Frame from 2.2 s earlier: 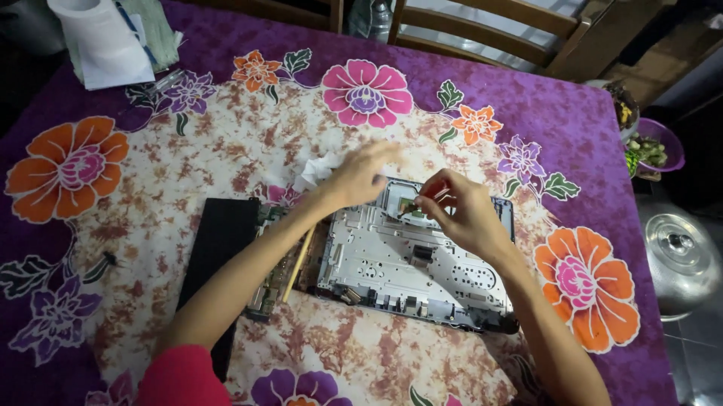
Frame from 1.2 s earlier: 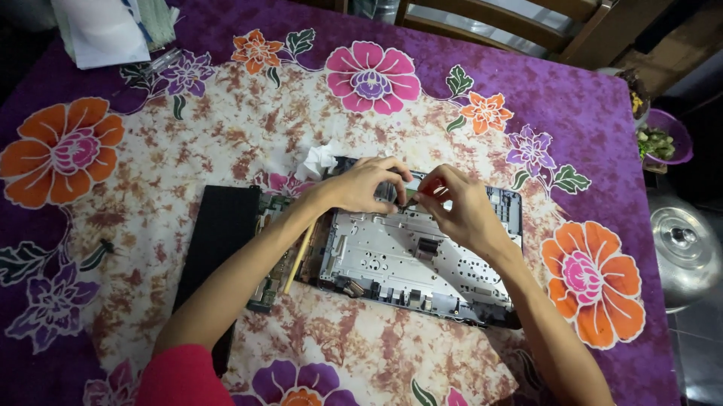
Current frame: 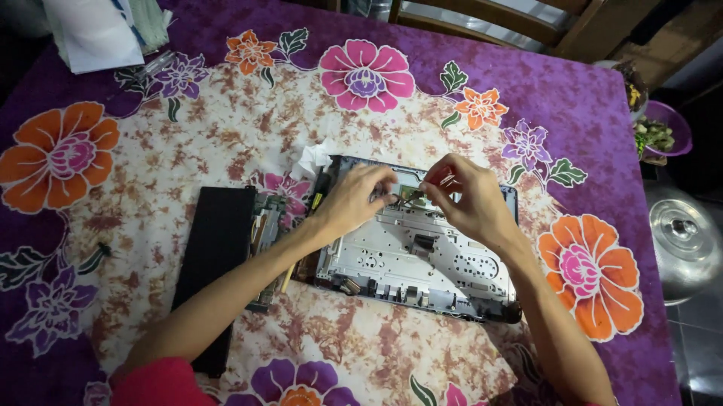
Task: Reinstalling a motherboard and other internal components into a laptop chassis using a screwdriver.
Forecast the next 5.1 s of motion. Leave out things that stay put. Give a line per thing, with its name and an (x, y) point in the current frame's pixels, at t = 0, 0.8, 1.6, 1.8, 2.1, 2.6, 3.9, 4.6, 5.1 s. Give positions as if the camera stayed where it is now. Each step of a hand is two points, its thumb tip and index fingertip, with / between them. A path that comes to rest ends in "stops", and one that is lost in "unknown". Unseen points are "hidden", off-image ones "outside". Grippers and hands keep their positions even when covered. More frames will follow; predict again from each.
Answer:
red-handled screwdriver: (445, 180) (427, 184) (421, 189) (419, 188) (419, 183) (424, 180) (410, 175) (411, 190) (408, 198)
left hand: (393, 201)/(393, 188) (399, 203)/(398, 197) (397, 203)/(396, 196) (398, 202)/(397, 196) (396, 206)/(396, 197) (412, 206)/(408, 192) (409, 197)/(414, 163) (388, 216)/(385, 195) (387, 216)/(388, 197)
right hand: (425, 188)/(428, 179) (414, 197)/(416, 183) (409, 200)/(408, 189) (406, 201)/(405, 189) (403, 196)/(408, 188) (405, 192)/(418, 189) (413, 189)/(403, 145) (413, 188)/(421, 185) (409, 184)/(430, 195)

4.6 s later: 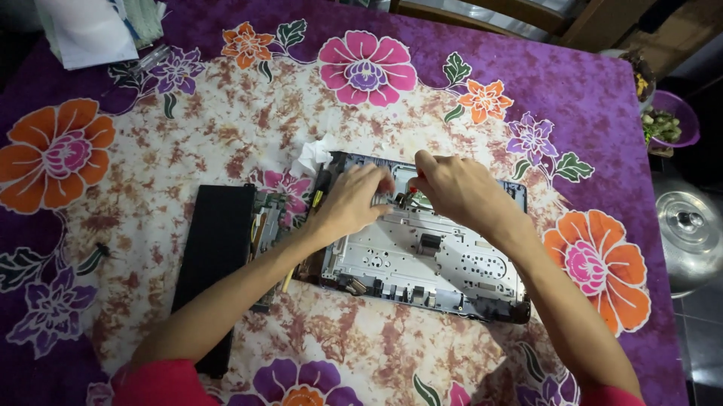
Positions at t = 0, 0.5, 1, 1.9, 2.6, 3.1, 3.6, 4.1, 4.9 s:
left hand: (391, 212)/(388, 191) (390, 213)/(391, 192) (424, 199)/(413, 192) (421, 199)/(413, 191) (421, 194)/(425, 157) (415, 194)/(431, 144) (416, 198)/(438, 149) (411, 196)/(435, 141) (416, 197)/(431, 136)
right hand: (417, 184)/(425, 181) (413, 180)/(435, 191) (409, 170)/(432, 194) (411, 177)/(431, 184) (407, 184)/(432, 188) (402, 175)/(425, 180) (399, 182)/(427, 180) (399, 166)/(423, 177) (404, 174)/(425, 184)

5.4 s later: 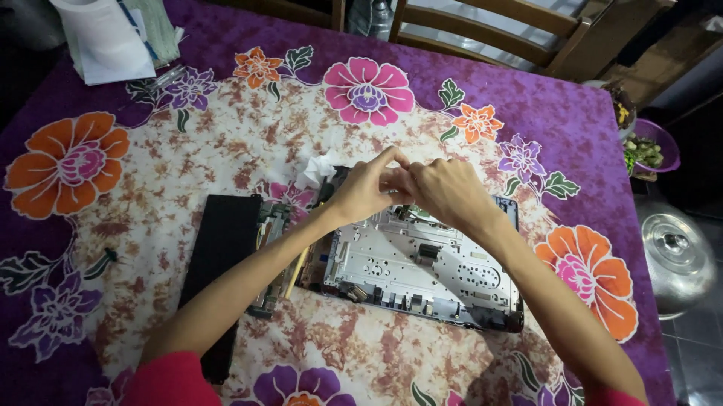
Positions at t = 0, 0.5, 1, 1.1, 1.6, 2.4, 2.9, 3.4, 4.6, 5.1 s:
left hand: (413, 203)/(410, 174) (418, 207)/(414, 194) (416, 204)/(411, 197) (416, 204)/(409, 200) (417, 208)/(408, 205) (418, 208)/(409, 206) (416, 207)/(414, 199) (420, 203)/(406, 198) (420, 206)/(419, 196) (416, 207)/(418, 191)
right hand: (407, 182)/(423, 190) (402, 185)/(422, 198) (395, 170)/(420, 193) (397, 176)/(419, 194) (396, 180)/(415, 197) (396, 176)/(417, 198) (395, 174)/(417, 196) (399, 177)/(418, 196) (402, 185)/(416, 190) (413, 192)/(409, 185)

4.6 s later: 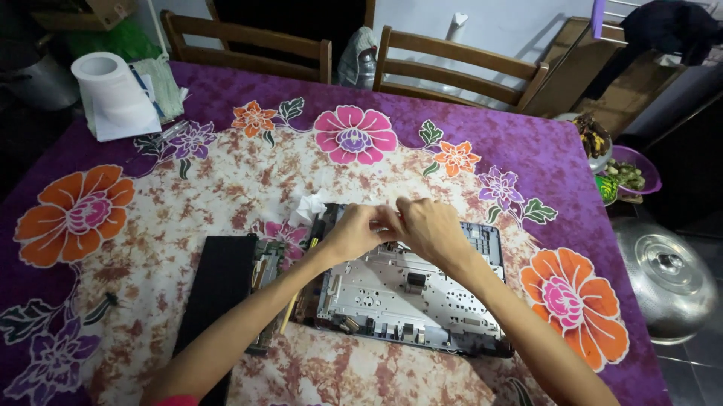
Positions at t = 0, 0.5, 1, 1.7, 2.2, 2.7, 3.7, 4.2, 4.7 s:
right hand: (387, 219)/(402, 223) (397, 226)/(393, 220) (400, 221)/(411, 222) (400, 226)/(410, 220) (400, 226)/(414, 222) (401, 232)/(402, 222) (391, 222)/(394, 211) (393, 215)/(390, 210) (398, 226)/(399, 221)

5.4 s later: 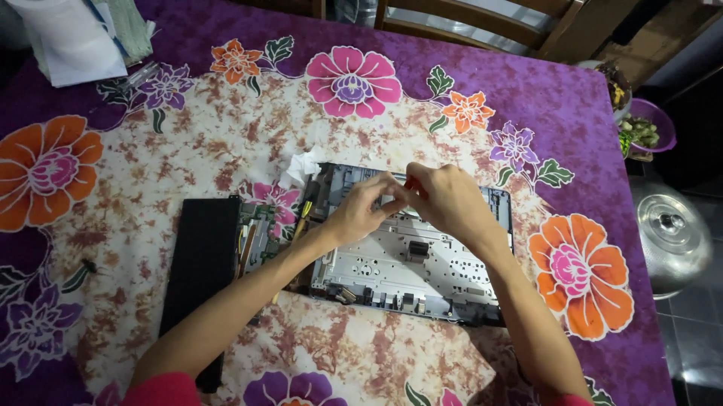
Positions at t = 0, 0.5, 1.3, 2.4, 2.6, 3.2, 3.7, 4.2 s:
red-handled screwdriver: (411, 185) (412, 185) (416, 187) (412, 187) (412, 187) (416, 194) (402, 199) (402, 190)
left hand: (406, 205)/(407, 204) (406, 205)/(407, 202) (405, 205)/(408, 197) (407, 205)/(411, 195) (404, 199)/(414, 195) (408, 204)/(411, 198) (389, 178)/(401, 177) (405, 209)/(407, 174)

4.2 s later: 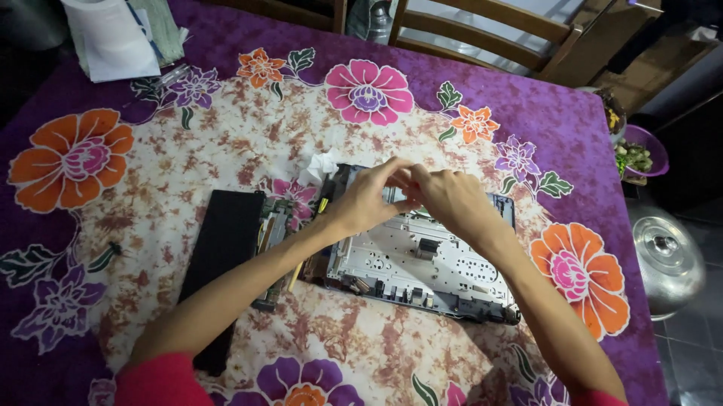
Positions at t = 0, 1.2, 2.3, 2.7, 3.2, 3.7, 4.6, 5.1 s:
red-handled screwdriver: (413, 189) (421, 186) (420, 186) (425, 187) (444, 200) (447, 206) (448, 227) (449, 233)
small metal touchpad button bracket: hidden hidden hidden hidden (415, 212) (416, 214) (418, 224) (424, 228)
left hand: (417, 206)/(420, 173) (418, 206)/(426, 150) (418, 213)/(431, 153) (423, 214)/(440, 151) (412, 192)/(426, 154) (400, 204)/(398, 201) (393, 216)/(394, 215) (387, 224)/(404, 225)
right hand: (414, 193)/(421, 188) (413, 197)/(424, 186) (415, 193)/(422, 190) (415, 199)/(427, 193) (448, 205)/(444, 202) (433, 231)/(442, 215) (451, 228)/(446, 228) (451, 233)/(449, 234)

